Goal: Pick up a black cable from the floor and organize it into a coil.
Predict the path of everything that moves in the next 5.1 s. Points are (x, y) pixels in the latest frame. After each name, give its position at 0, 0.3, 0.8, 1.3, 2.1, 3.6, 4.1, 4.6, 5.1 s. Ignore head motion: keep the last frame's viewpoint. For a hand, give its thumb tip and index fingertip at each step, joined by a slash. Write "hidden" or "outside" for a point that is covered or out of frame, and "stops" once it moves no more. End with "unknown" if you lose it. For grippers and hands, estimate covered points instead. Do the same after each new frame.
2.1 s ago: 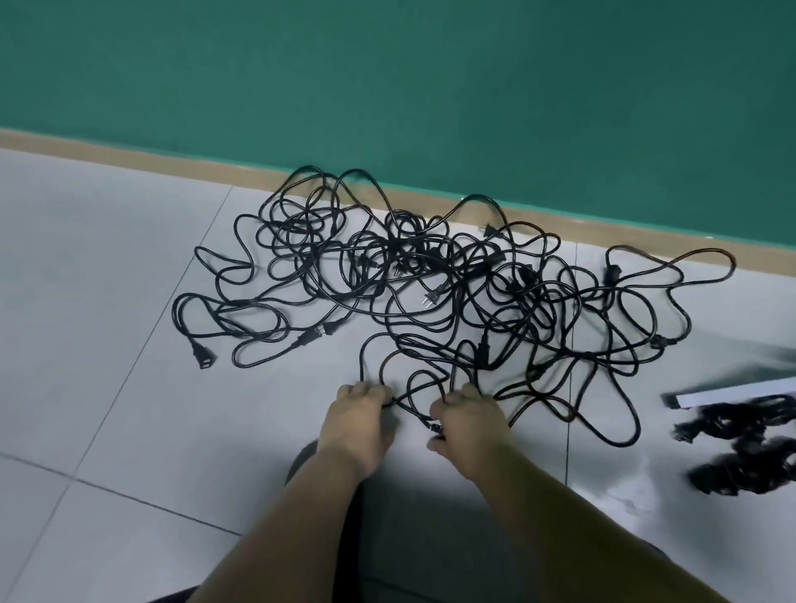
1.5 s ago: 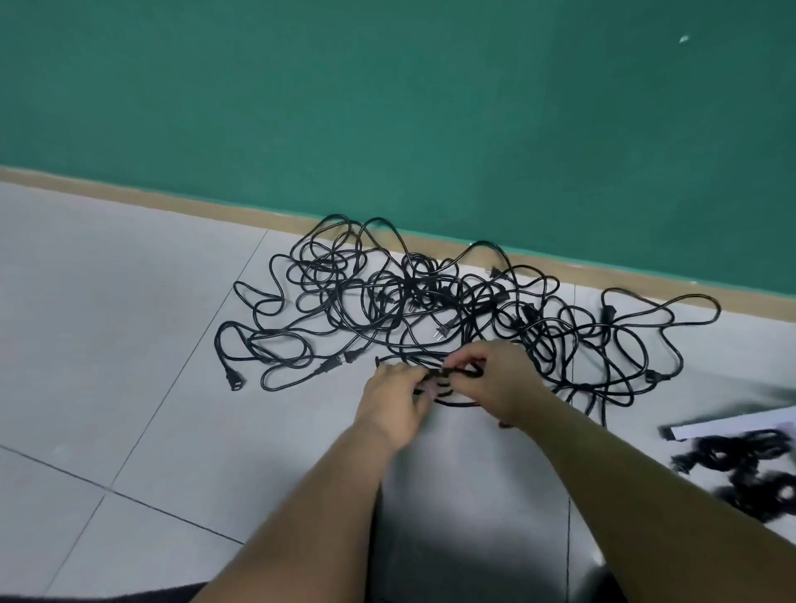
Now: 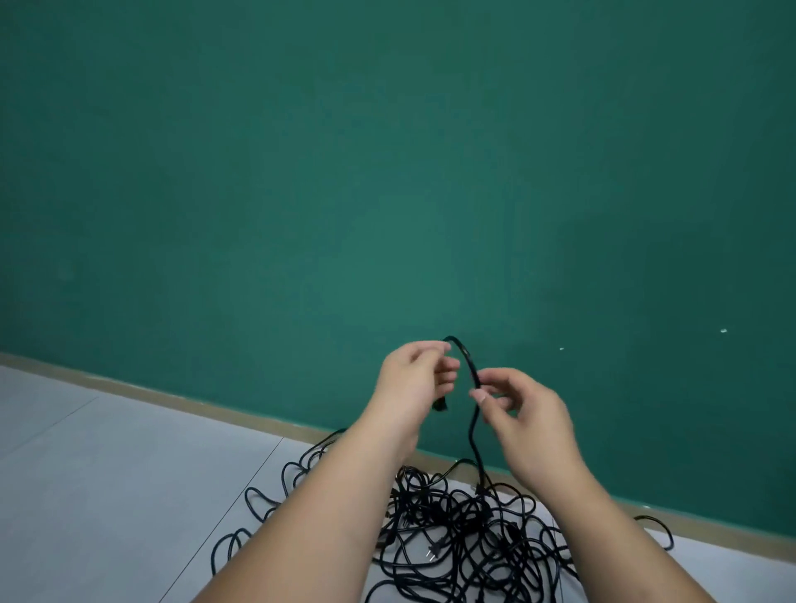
black power cable: (474, 379) (504, 405) (523, 391) (529, 393) (511, 401) (498, 380) (490, 385) (490, 377) (496, 394)
left hand: (436, 352)/(447, 352) (481, 372)/(482, 358) (507, 385)/(518, 375) (492, 372)/(506, 366) (509, 412)/(514, 416) (505, 405)/(484, 408) (498, 405)/(486, 411) (488, 381)/(490, 391) (498, 396)/(507, 393)
right hand: (474, 395)/(475, 380) (526, 378)/(519, 361) (543, 370)/(537, 352) (545, 362)/(538, 347) (546, 353)/(523, 362) (513, 370)/(525, 358) (521, 363)/(512, 344) (528, 356)/(506, 360) (532, 356)/(518, 364)

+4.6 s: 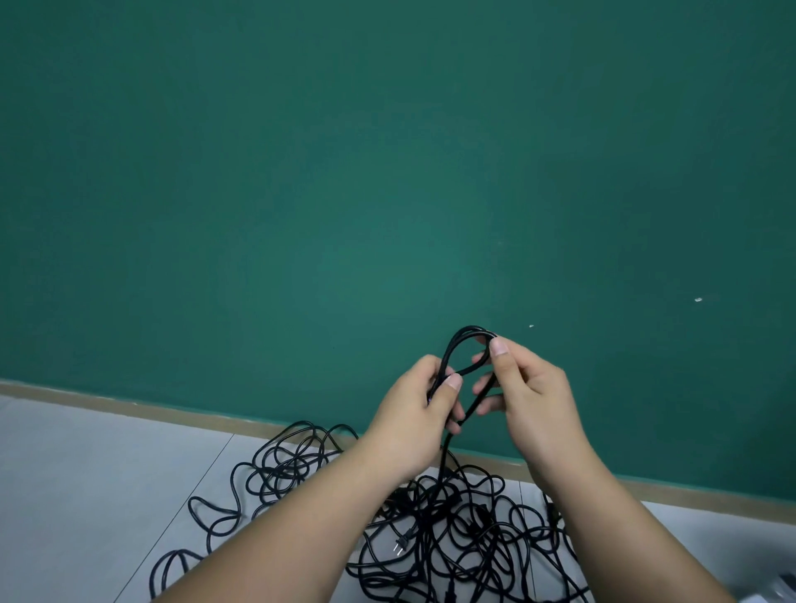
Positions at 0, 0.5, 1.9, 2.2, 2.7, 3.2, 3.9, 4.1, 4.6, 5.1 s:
black power cable: (455, 370) (463, 391) (362, 375) (446, 402) (428, 361) (452, 381) (464, 401) (471, 404) (465, 390) (430, 361)
left hand: (454, 376)/(456, 387) (466, 393)/(476, 389) (353, 344)/(369, 349) (457, 381)/(452, 408) (433, 374)/(445, 381) (465, 386)/(471, 390) (480, 415)/(479, 418) (479, 419)/(479, 418) (470, 404)/(464, 416) (438, 366)/(441, 382)
right hand: (500, 344)/(474, 350) (504, 344)/(488, 354) (462, 382)/(454, 388) (464, 372)/(471, 357) (476, 376)/(473, 383) (492, 350)/(490, 352) (478, 351)/(472, 346) (467, 357)/(475, 362) (477, 346)/(475, 356) (475, 370)/(445, 391)

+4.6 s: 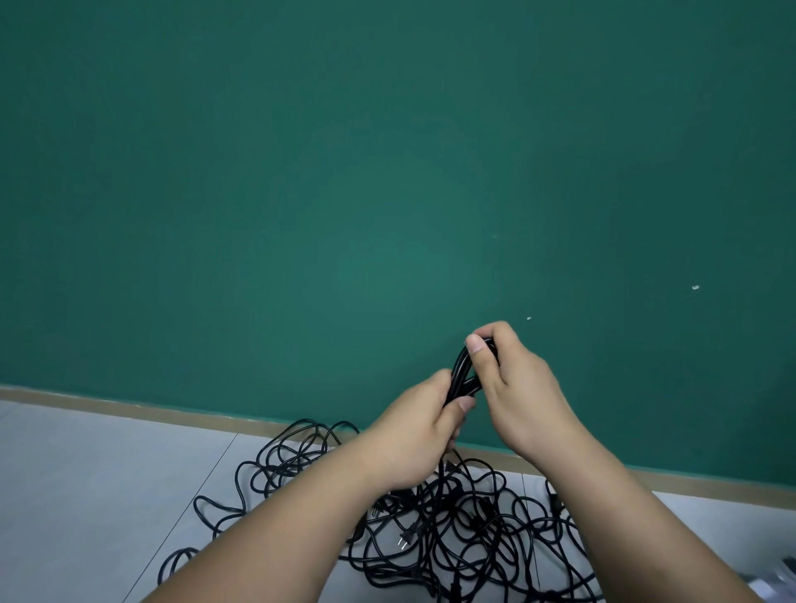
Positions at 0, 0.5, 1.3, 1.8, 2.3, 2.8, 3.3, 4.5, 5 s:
black power cable: (461, 383) (426, 355) (407, 345) (440, 358) (438, 347) (443, 351) (439, 350) (472, 389) (437, 351)
left hand: (467, 397)/(461, 409) (434, 360)/(437, 375) (409, 350)/(413, 358) (453, 366)/(453, 372) (455, 357)/(454, 360) (455, 362)/(462, 355) (456, 352)/(456, 355) (484, 401)/(481, 408) (446, 359)/(454, 373)
right hand: (472, 339)/(470, 349) (471, 363)/(442, 385) (458, 355)/(448, 344) (462, 364)/(477, 364) (496, 314)/(476, 315) (486, 333)/(486, 336) (470, 344)/(472, 350) (482, 329)/(485, 355) (487, 337)/(452, 345)

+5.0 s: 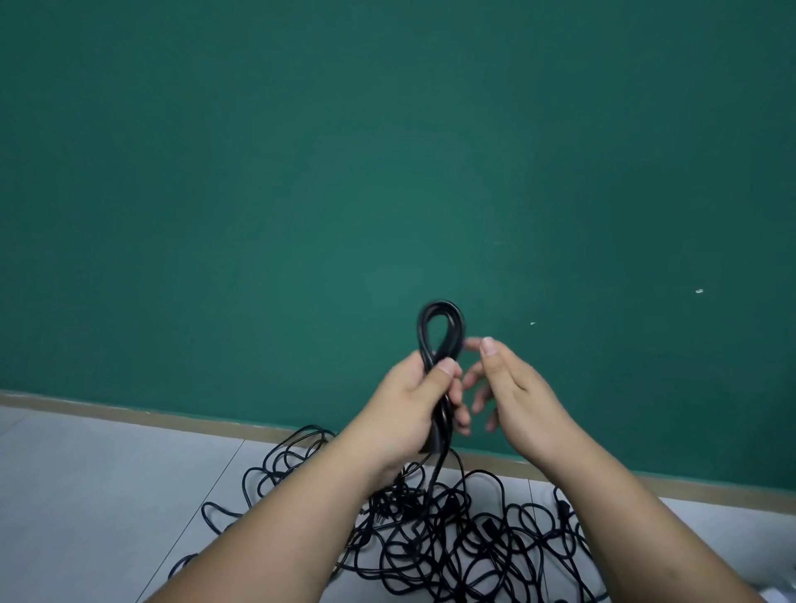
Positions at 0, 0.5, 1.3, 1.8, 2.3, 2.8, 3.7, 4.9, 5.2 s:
black power cable: (439, 357) (343, 325) (450, 385) (451, 381) (456, 385) (464, 398) (402, 353) (421, 370) (429, 370)
left hand: (449, 364)/(457, 378) (352, 322)/(360, 331) (484, 389)/(469, 396) (457, 393)/(461, 396) (465, 392)/(468, 395) (481, 413)/(477, 411) (413, 344)/(420, 352) (437, 402)/(437, 381) (442, 346)/(451, 370)
right hand: (488, 342)/(455, 351) (423, 445)/(417, 435) (502, 338)/(497, 335) (496, 342)/(483, 347) (497, 347)/(470, 350) (462, 352)/(462, 342) (455, 382)/(427, 422) (470, 379)/(473, 387) (488, 346)/(480, 345)

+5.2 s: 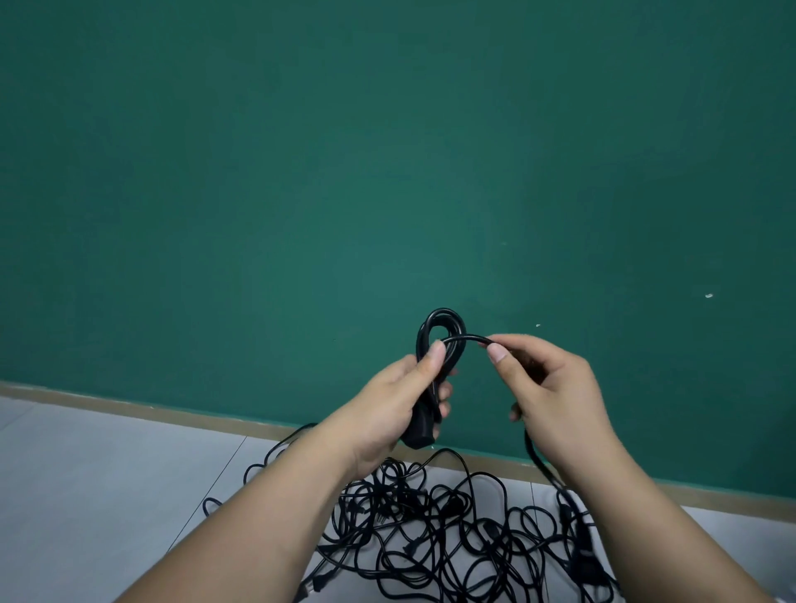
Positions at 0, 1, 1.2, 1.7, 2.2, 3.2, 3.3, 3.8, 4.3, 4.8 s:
black power cable: (434, 370) (442, 383) (421, 374) (419, 377) (495, 428) (455, 409) (465, 428) (464, 379) (455, 357) (469, 366)
left hand: (448, 347)/(456, 372) (461, 408)/(457, 394) (438, 399)/(426, 387) (421, 399)/(413, 383) (491, 456)/(489, 442) (464, 435)/(456, 409) (478, 449)/(463, 430) (458, 378)/(465, 377) (444, 345)/(448, 358) (460, 353)/(462, 372)
right hand: (494, 347)/(486, 346) (481, 388)/(480, 406) (467, 404)/(466, 414) (457, 429)/(452, 434) (499, 399)/(508, 402) (468, 403)/(468, 398) (464, 415)/(466, 408) (504, 373)/(501, 367) (490, 363)/(475, 363) (488, 371)/(480, 370)

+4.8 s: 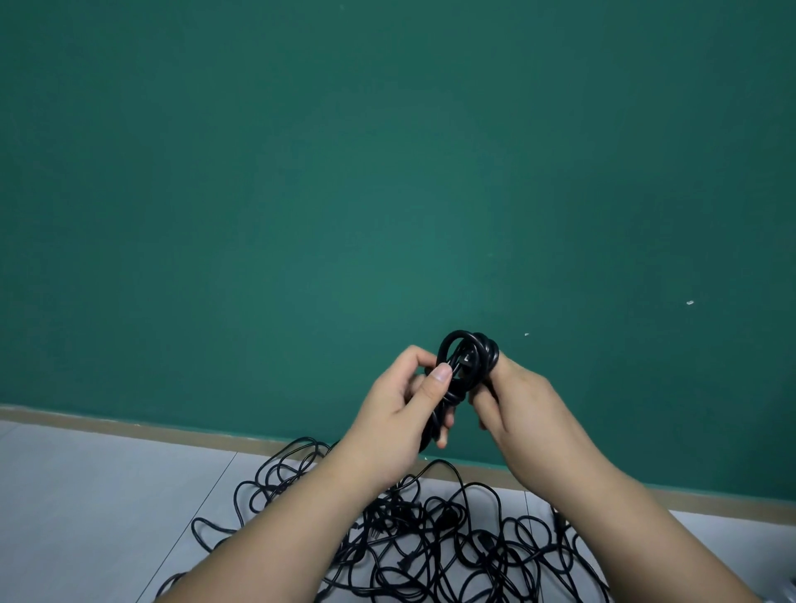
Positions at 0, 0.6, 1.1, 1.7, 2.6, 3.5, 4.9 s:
black power cable: (456, 378) (450, 373) (456, 365) (435, 371) (467, 370) (454, 379) (561, 470)
left hand: (448, 366)/(450, 385) (438, 358)/(444, 383) (442, 349)/(447, 374) (430, 349)/(452, 360) (476, 373)/(461, 378) (450, 366)/(453, 378) (588, 489)/(558, 478)
right hand: (475, 382)/(468, 383) (471, 371)/(466, 378) (485, 348)/(460, 366) (467, 357)/(467, 357) (496, 355)/(503, 339) (468, 383)/(477, 366) (568, 413)/(576, 450)

